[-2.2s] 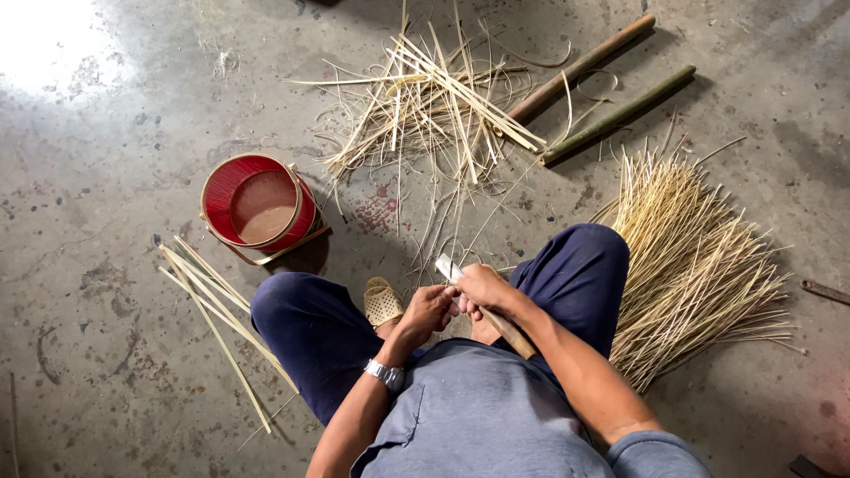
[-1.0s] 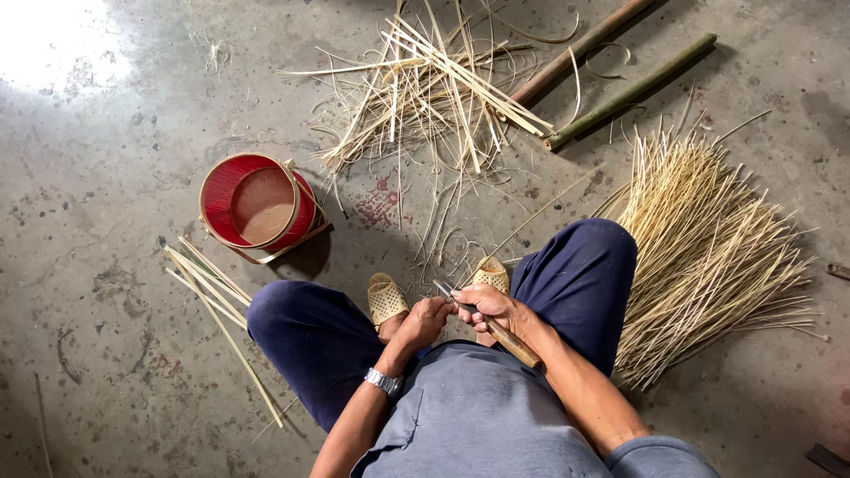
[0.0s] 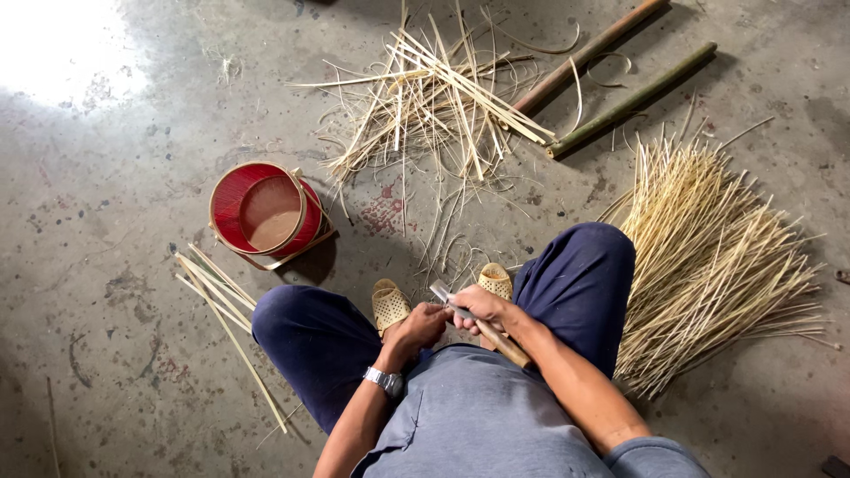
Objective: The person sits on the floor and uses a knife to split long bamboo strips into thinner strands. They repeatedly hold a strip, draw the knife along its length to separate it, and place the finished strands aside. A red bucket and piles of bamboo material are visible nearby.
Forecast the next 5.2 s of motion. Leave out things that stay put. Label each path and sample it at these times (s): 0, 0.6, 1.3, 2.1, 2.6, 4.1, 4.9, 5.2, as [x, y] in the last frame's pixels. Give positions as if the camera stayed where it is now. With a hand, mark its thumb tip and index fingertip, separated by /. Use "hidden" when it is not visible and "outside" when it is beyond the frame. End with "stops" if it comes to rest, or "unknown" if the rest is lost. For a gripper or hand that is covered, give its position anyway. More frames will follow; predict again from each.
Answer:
wooden-handled knife: [479, 324] [471, 312] [459, 305] [512, 246] [449, 294] [480, 371] [457, 378] [449, 388]
long thin bamboo strip: [485, 266] [494, 177] [486, 151] [565, 152] [264, 171] [313, 347] [303, 350] [300, 359]
left hand: [451, 309]/[456, 321] [442, 294]/[442, 298] [424, 279]/[427, 280] [439, 307]/[439, 306] [232, 263]/[267, 174] [422, 367]/[402, 347] [406, 380]/[395, 364] [398, 403]/[386, 388]
right hand: [444, 294]/[446, 313] [444, 284]/[446, 295] [433, 273]/[435, 284] [508, 207]/[495, 212] [423, 296]/[423, 295] [456, 361]/[439, 349] [434, 383]/[418, 374] [445, 388]/[395, 377]

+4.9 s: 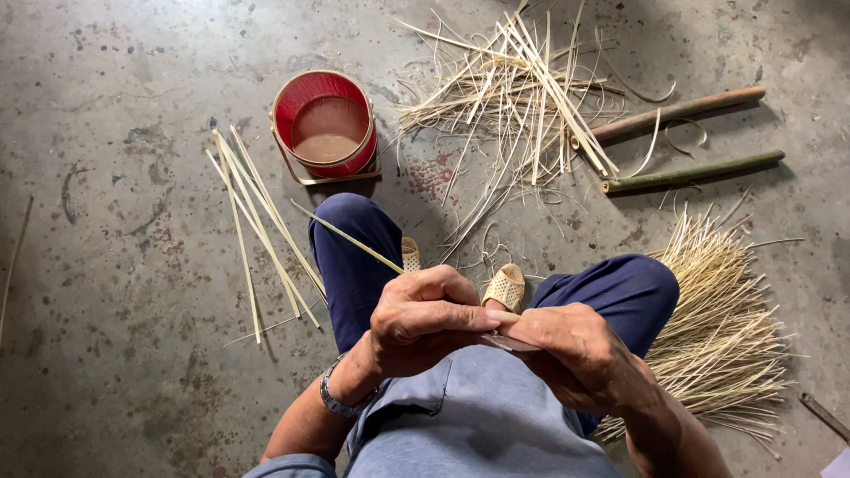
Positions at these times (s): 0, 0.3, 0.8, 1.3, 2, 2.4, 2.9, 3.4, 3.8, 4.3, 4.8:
wooden-handled knife: [545, 353] [531, 359] [530, 368] [532, 371] [509, 330] [507, 336] [510, 320] [542, 308] [526, 305] [512, 271] [509, 262]
long thin bamboo strip: [396, 268] [391, 275] [390, 280] [384, 292] [374, 302] [373, 305] [370, 311] [438, 282] [450, 270] [453, 258] [455, 256]
left hand: [492, 336]/[498, 315] [481, 354]/[486, 334] [484, 359]/[491, 334] [487, 366]/[491, 342] [480, 329]/[474, 312] [477, 326]/[467, 313] [475, 303]/[470, 289] [452, 287]/[457, 281] [468, 276]/[470, 275] [448, 264]/[448, 272] [451, 273]/[452, 276]
right hand: [513, 350]/[505, 335] [515, 359]/[486, 329] [507, 369]/[492, 352] [506, 369]/[498, 358] [501, 340]/[487, 324] [493, 331]/[489, 318] [487, 319]/[483, 308] [501, 288]/[501, 295] [486, 285]/[480, 285] [502, 259]/[487, 263] [501, 254]/[489, 263]

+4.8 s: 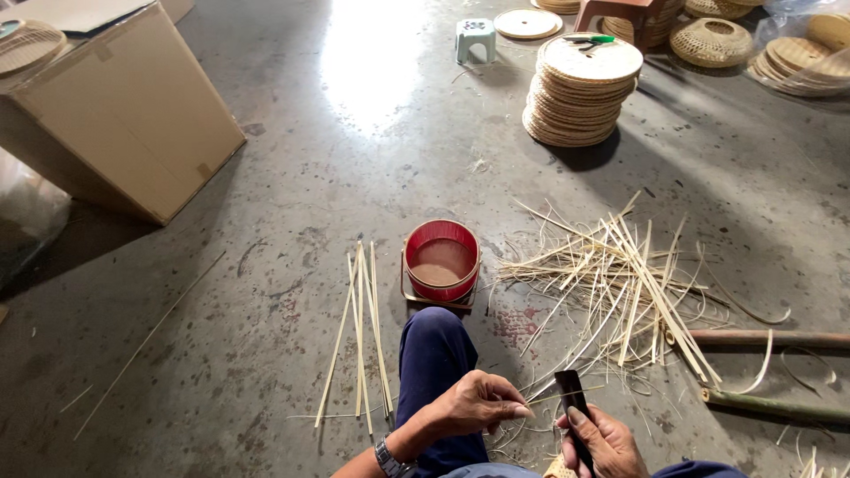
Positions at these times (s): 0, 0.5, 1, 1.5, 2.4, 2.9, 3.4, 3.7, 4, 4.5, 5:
wooden-handled knife: [582, 428] [582, 432] [589, 452] [607, 431] [606, 440] [605, 442] [601, 446] [609, 447] [613, 450] [603, 464] [594, 467]
long thin bamboo strip: [529, 401] [531, 402] [529, 388] [527, 378] [551, 377] [556, 378] [570, 378] [584, 381] [588, 385] [569, 391] [573, 393]
left hand: [524, 412]/[523, 417] [524, 414]/[524, 411] [531, 420]/[530, 383] [502, 396]/[512, 377] [517, 402]/[519, 373] [517, 395]/[527, 376] [541, 406]/[543, 380] [521, 407]/[530, 409] [527, 405]/[534, 400] [530, 400]/[538, 384] [531, 402]/[535, 387]
right hand: [574, 416]/[561, 423] [576, 416]/[560, 429] [571, 405]/[559, 419] [587, 382]/[574, 397] [579, 385]/[569, 401] [582, 387]/[570, 403] [578, 396]/[565, 411] [591, 400]/[577, 416] [592, 403]/[577, 418] [578, 411]/[567, 428] [568, 410]/[557, 426]

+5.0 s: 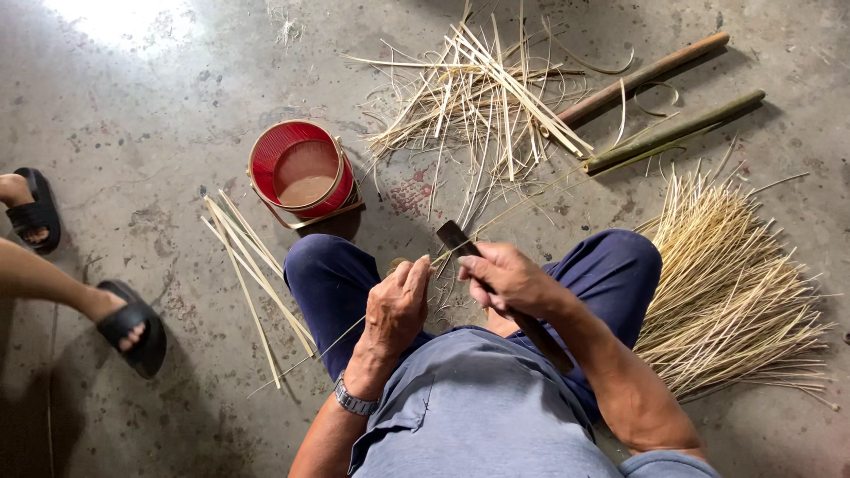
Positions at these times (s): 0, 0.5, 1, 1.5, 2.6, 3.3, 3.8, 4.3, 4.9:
wooden-handled knife: [506, 296] [504, 285] [486, 298] [491, 284] [482, 288] [477, 305] [479, 297] [489, 298] [498, 286]
long thin bamboo strip: [465, 242] [461, 241] [453, 254] [496, 217] [527, 182] [525, 186] [521, 197] [501, 211] [483, 230]
left hand: [431, 272]/[428, 257] [409, 287]/[410, 270] [423, 281]/[424, 255] [406, 290]/[401, 269] [403, 287]/[393, 261] [420, 289]/[415, 299] [420, 290]/[420, 292] [426, 284]/[423, 280] [428, 274]/[431, 275]
right hand: [466, 260]/[464, 278] [470, 253]/[467, 272] [450, 266]/[444, 282] [458, 253]/[452, 268] [447, 260]/[438, 269] [439, 270]/[435, 291] [441, 271]/[439, 287] [451, 256]/[440, 272] [468, 256]/[462, 257]

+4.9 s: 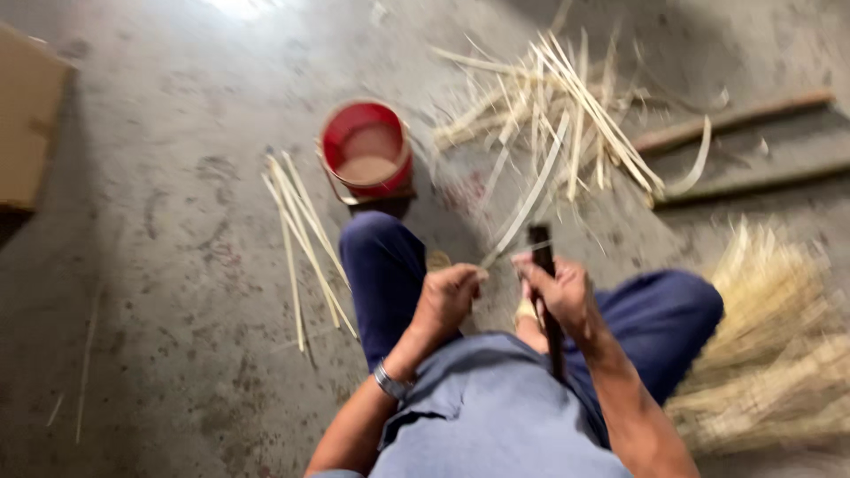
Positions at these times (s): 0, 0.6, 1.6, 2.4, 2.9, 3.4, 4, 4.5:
wooden-handled knife: [549, 303] [550, 289] [600, 287] [583, 284] [598, 283] [629, 390] [623, 393] [639, 411]
long thin bamboo strip: [545, 244] [608, 189] [657, 202] [623, 169] [627, 167] [410, 148] [376, 121] [421, 153]
left hand: [480, 277]/[482, 278] [499, 282]/[507, 278] [499, 275]/[504, 273] [534, 287]/[535, 290] [528, 286]/[531, 286] [433, 159]/[435, 159] [398, 139]/[400, 141] [403, 137]/[404, 140]
right hand: [524, 267]/[517, 266] [530, 257]/[528, 258] [585, 245]/[590, 249] [574, 242]/[575, 250] [587, 246]/[587, 251] [584, 359]/[588, 368] [584, 388]/[588, 394] [596, 387]/[598, 392]

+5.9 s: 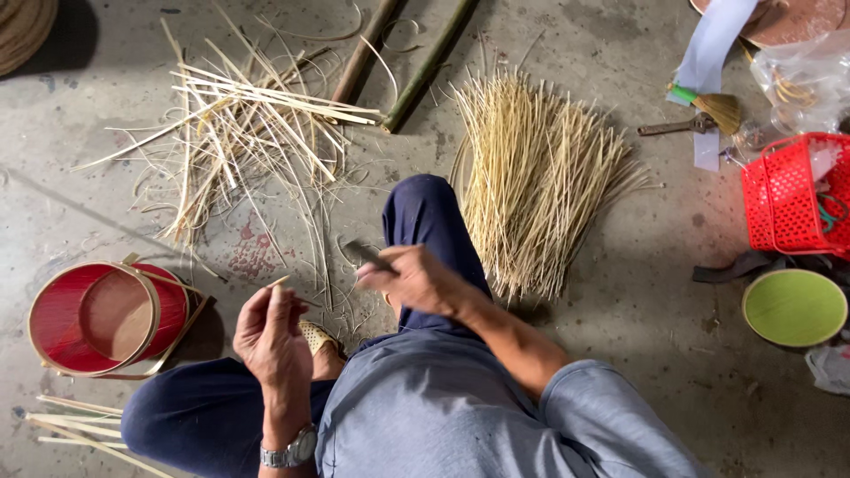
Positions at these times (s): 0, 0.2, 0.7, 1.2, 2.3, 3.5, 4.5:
wooden-handled knife: [398, 279] [373, 299] [406, 299] [413, 341] [398, 395] [392, 409] [381, 387]
long thin bamboo strip: [276, 285] [285, 277] [252, 288] [326, 365] [340, 395] [317, 413] [314, 399]
left hand: [276, 296]/[273, 288] [281, 288]/[281, 278] [324, 330]/[295, 315] [358, 371]/[338, 357] [359, 423]/[342, 405] [358, 432]/[332, 421] [341, 411]/[323, 382]
right hand: [366, 286]/[364, 283] [336, 303]/[333, 300] [362, 301]/[367, 306] [406, 352]/[384, 342] [394, 414]/[365, 402] [402, 422]/[369, 416] [375, 408]/[351, 393]

